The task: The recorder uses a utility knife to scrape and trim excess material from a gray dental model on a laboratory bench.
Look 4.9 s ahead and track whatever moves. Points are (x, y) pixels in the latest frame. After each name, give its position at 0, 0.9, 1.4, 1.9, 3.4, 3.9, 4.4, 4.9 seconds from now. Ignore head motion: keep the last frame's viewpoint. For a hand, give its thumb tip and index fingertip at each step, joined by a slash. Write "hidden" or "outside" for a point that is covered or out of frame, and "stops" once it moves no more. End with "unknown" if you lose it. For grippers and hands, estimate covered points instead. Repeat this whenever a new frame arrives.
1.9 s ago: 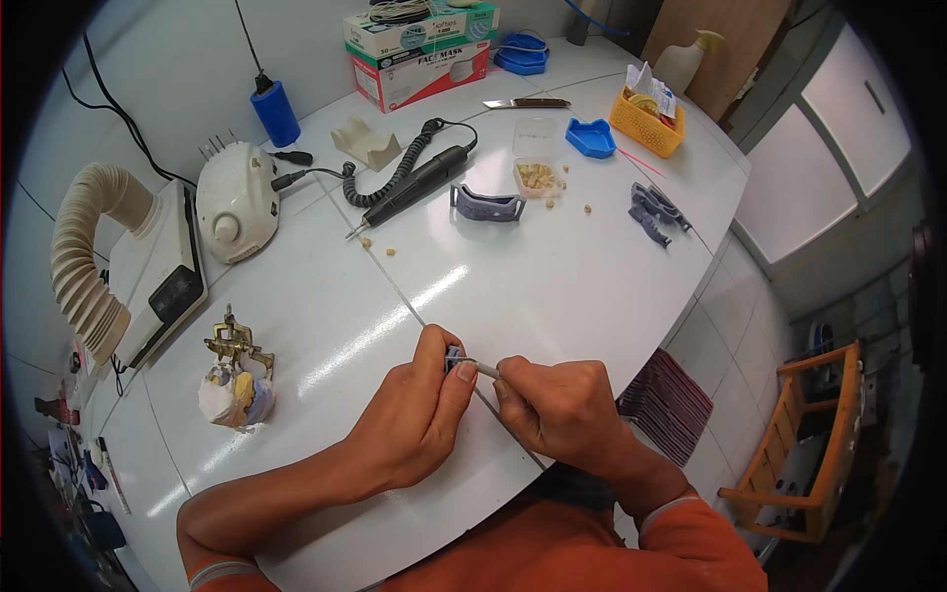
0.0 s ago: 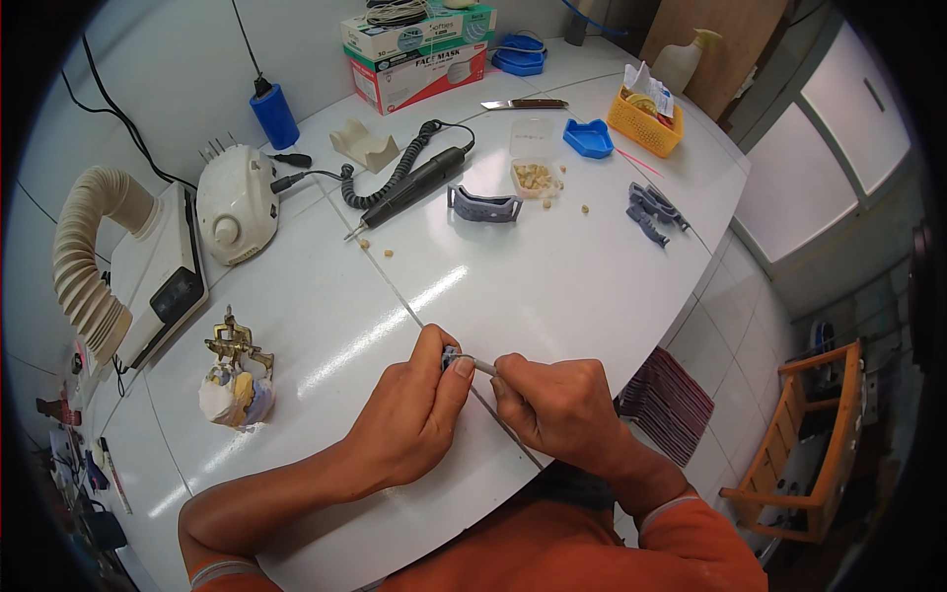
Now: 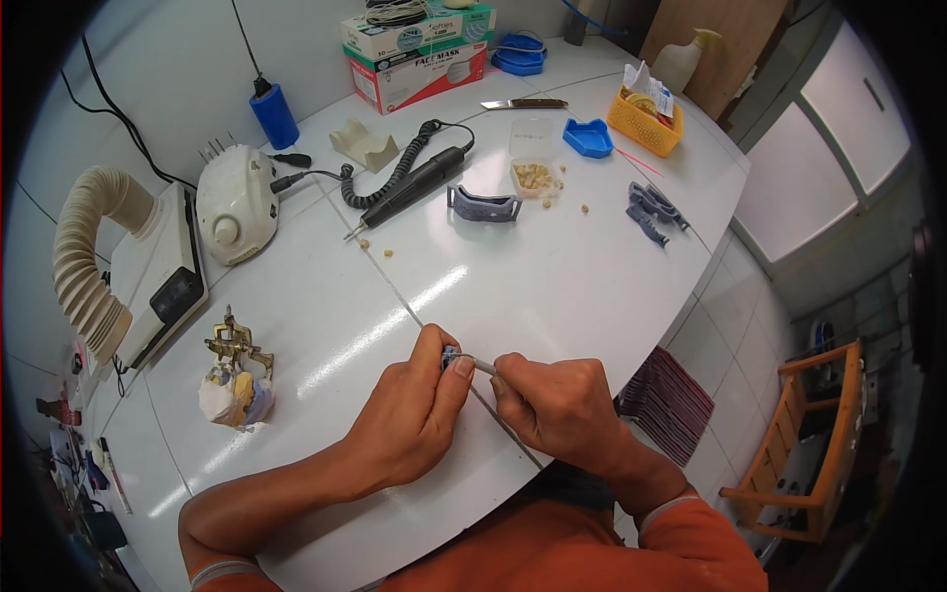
gray dental model: (450, 357) (450, 355) (403, 310) (405, 304) (414, 299) (417, 313) (366, 275) (365, 278)
silver utility knife: (491, 371) (494, 356) (522, 326) (541, 327) (547, 331) (569, 321) (440, 223) (461, 245)
left hand: (468, 361)/(451, 369) (470, 354)/(454, 366) (413, 314)/(414, 270) (417, 305)/(412, 287) (406, 305)/(414, 276) (404, 307)/(425, 253) (375, 297)/(375, 237) (374, 293)/(365, 234)
right hand: (495, 382)/(513, 387) (495, 374)/(513, 379) (529, 340)/(521, 316) (542, 333)/(537, 312) (549, 334)/(545, 317) (570, 321)/(559, 303) (436, 232)/(434, 221) (457, 255)/(444, 256)

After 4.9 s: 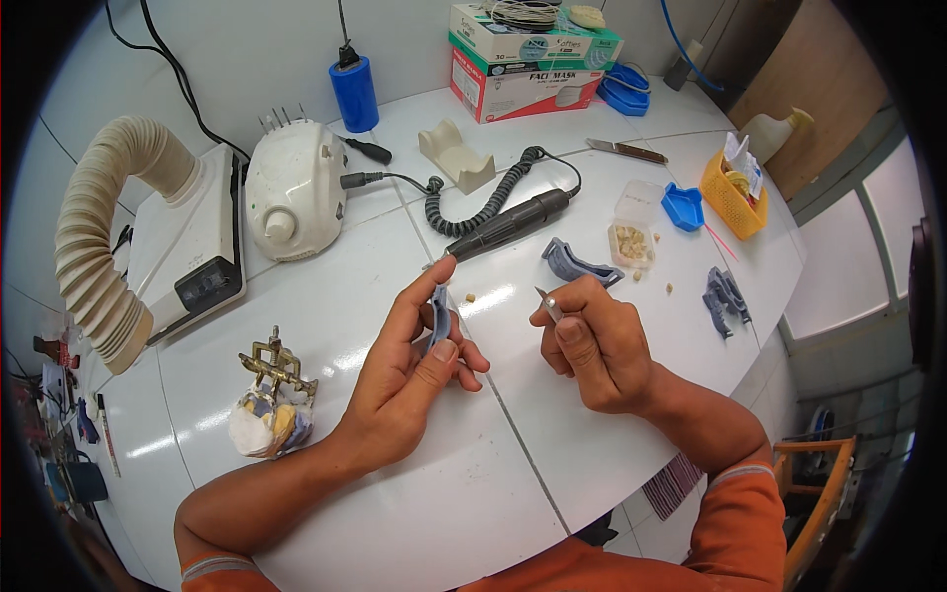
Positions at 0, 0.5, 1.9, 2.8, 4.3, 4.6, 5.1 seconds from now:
gray dental model: (440, 318) (490, 354) (500, 370) (492, 373) stops
silver utility knife: (556, 312) (570, 359) (564, 332) (553, 344) (552, 329) (552, 331) (540, 325)
left hand: (449, 341)/(446, 265) (486, 379)/(494, 322) (492, 387)/(489, 336) (500, 400)/(484, 357) (497, 396)/(484, 358) stops
right hand: (551, 324)/(534, 317) (496, 396)/(503, 302) (521, 351)/(509, 333) (519, 367)/(518, 348) (514, 375)/(516, 353) (512, 363)/(513, 345) (505, 364)/(512, 349)

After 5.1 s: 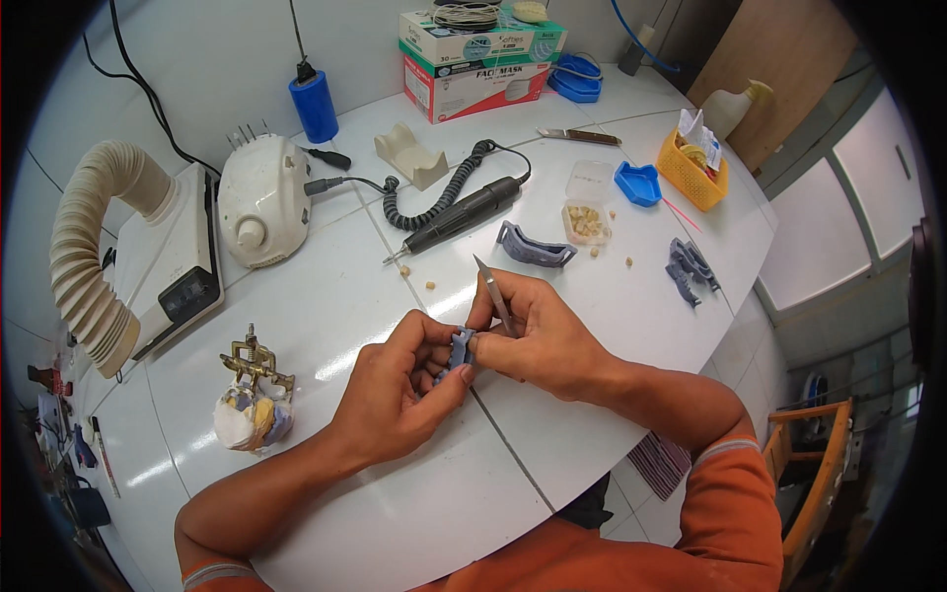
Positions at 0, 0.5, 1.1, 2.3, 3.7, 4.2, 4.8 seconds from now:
gray dental model: (459, 354) (460, 381) (477, 424) stops
silver utility knife: (500, 306) (652, 340) (621, 465) (586, 470) (580, 477) (578, 478) (573, 486)
left hand: (468, 372)/(455, 345) (470, 391)/(470, 358) (485, 448)/(489, 418) stops
right hand: (469, 346)/(476, 332) (665, 331)/(677, 264) (576, 465)/(583, 432) (523, 472)/(542, 446) (520, 472)/(541, 454) (515, 478)/(537, 454) (516, 480)/(534, 457)

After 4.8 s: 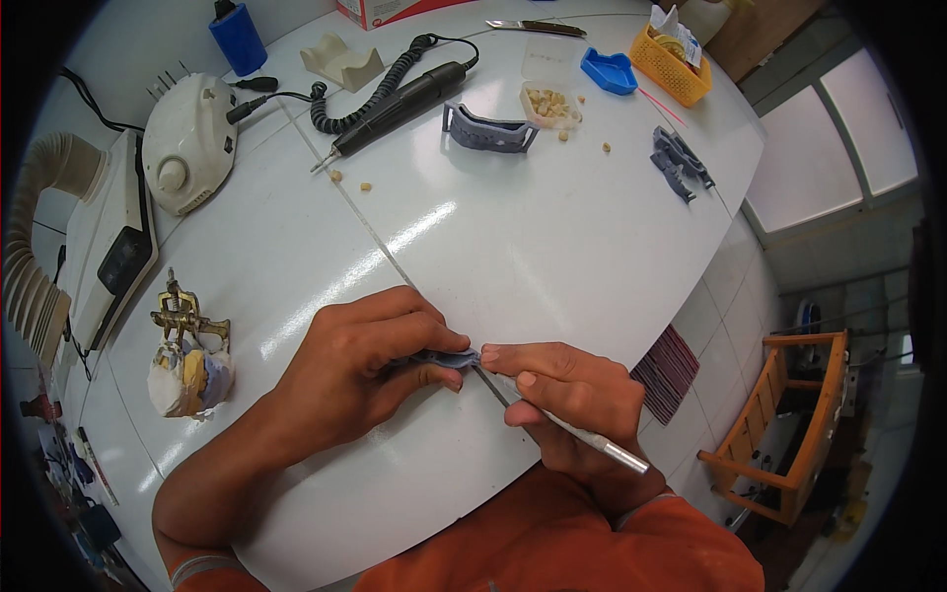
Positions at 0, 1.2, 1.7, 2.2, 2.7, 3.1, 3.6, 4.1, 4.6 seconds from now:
gray dental model: (447, 358) (445, 361) (445, 361) (450, 364) (440, 337) (423, 310) (391, 301) (393, 296) (396, 305)
silver utility knife: (565, 422) (553, 430) (553, 425) (591, 407) (622, 338) (591, 306) (512, 333) (477, 315) (473, 317)
left hand: (450, 386)/(458, 349) (448, 391)/(457, 351) (448, 391)/(457, 352) (445, 387)/(463, 354) (440, 364)/(465, 325) (449, 334)/(458, 275) (427, 320)/(427, 275) (432, 311)/(416, 290) (432, 312)/(414, 293)
right hand: (493, 419)/(513, 387) (490, 425)/(516, 393) (491, 412)/(524, 397) (526, 419)/(559, 382) (595, 331)/(599, 276) (588, 345)/(573, 307) (502, 340)/(500, 309) (483, 335)/(470, 295) (485, 343)/(472, 293)

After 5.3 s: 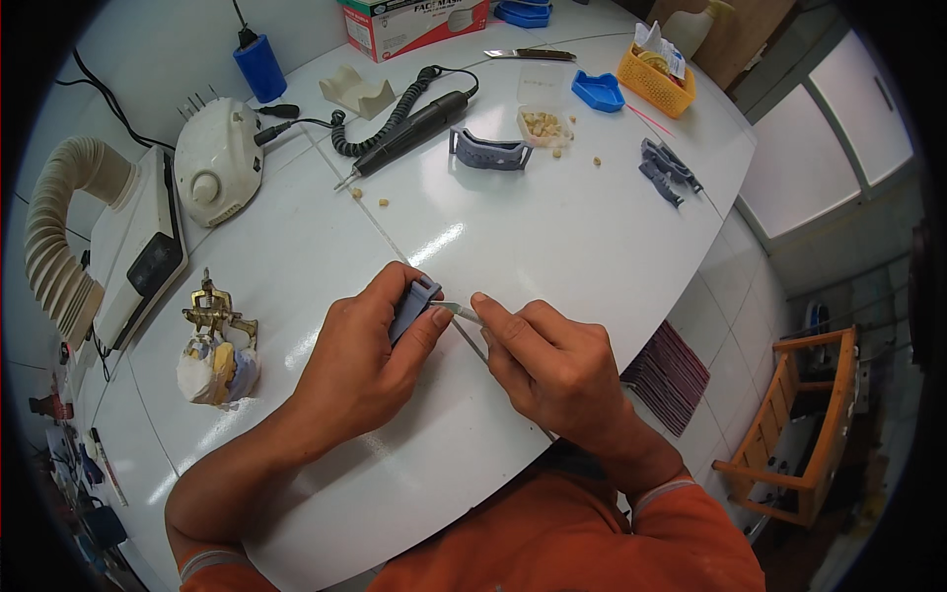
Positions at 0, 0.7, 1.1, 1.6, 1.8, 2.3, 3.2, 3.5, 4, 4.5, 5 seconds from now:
gray dental model: (411, 309) (453, 344) (459, 355) (457, 357) (460, 358) (471, 393) stops
silver utility knife: (479, 317) (537, 333) (514, 351) (521, 346) (611, 311) (576, 430) (575, 434) (571, 439) (571, 448) stops
left hand: (446, 311)/(426, 302) (460, 361)/(468, 320) (463, 377)/(474, 338) (463, 379)/(472, 342) (465, 379)/(471, 343) (466, 417)/(494, 377) (464, 421)/(484, 379) stops
right hand: (491, 346)/(480, 296) (550, 334)/(530, 309) (542, 354)/(517, 338) (556, 352)/(531, 335) (615, 329)/(606, 299) (547, 437)/(540, 416) (540, 425)/(526, 407) (536, 422)/(522, 411) (533, 426)/(519, 417) stops

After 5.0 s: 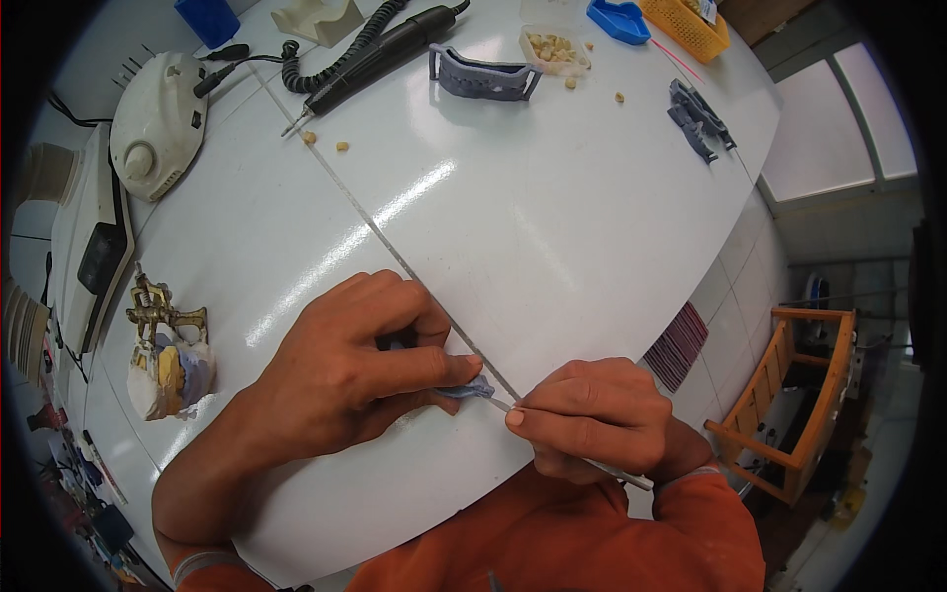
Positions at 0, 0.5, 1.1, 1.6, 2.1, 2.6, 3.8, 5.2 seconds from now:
gray dental model: (460, 388) (459, 389) (460, 387) (460, 389) (459, 388) hidden (460, 388) (439, 384)
silver utility knife: (577, 454) (574, 457) (579, 450) (576, 452) (578, 446) (578, 446) (578, 446) (608, 380)
right hand: (526, 420)/(514, 419) (527, 415)/(513, 418) (533, 419)/(515, 413) (530, 423)/(512, 414) (533, 418)/(516, 412) (528, 421)/(514, 413) (532, 420)/(516, 411) (575, 350)/(573, 325)

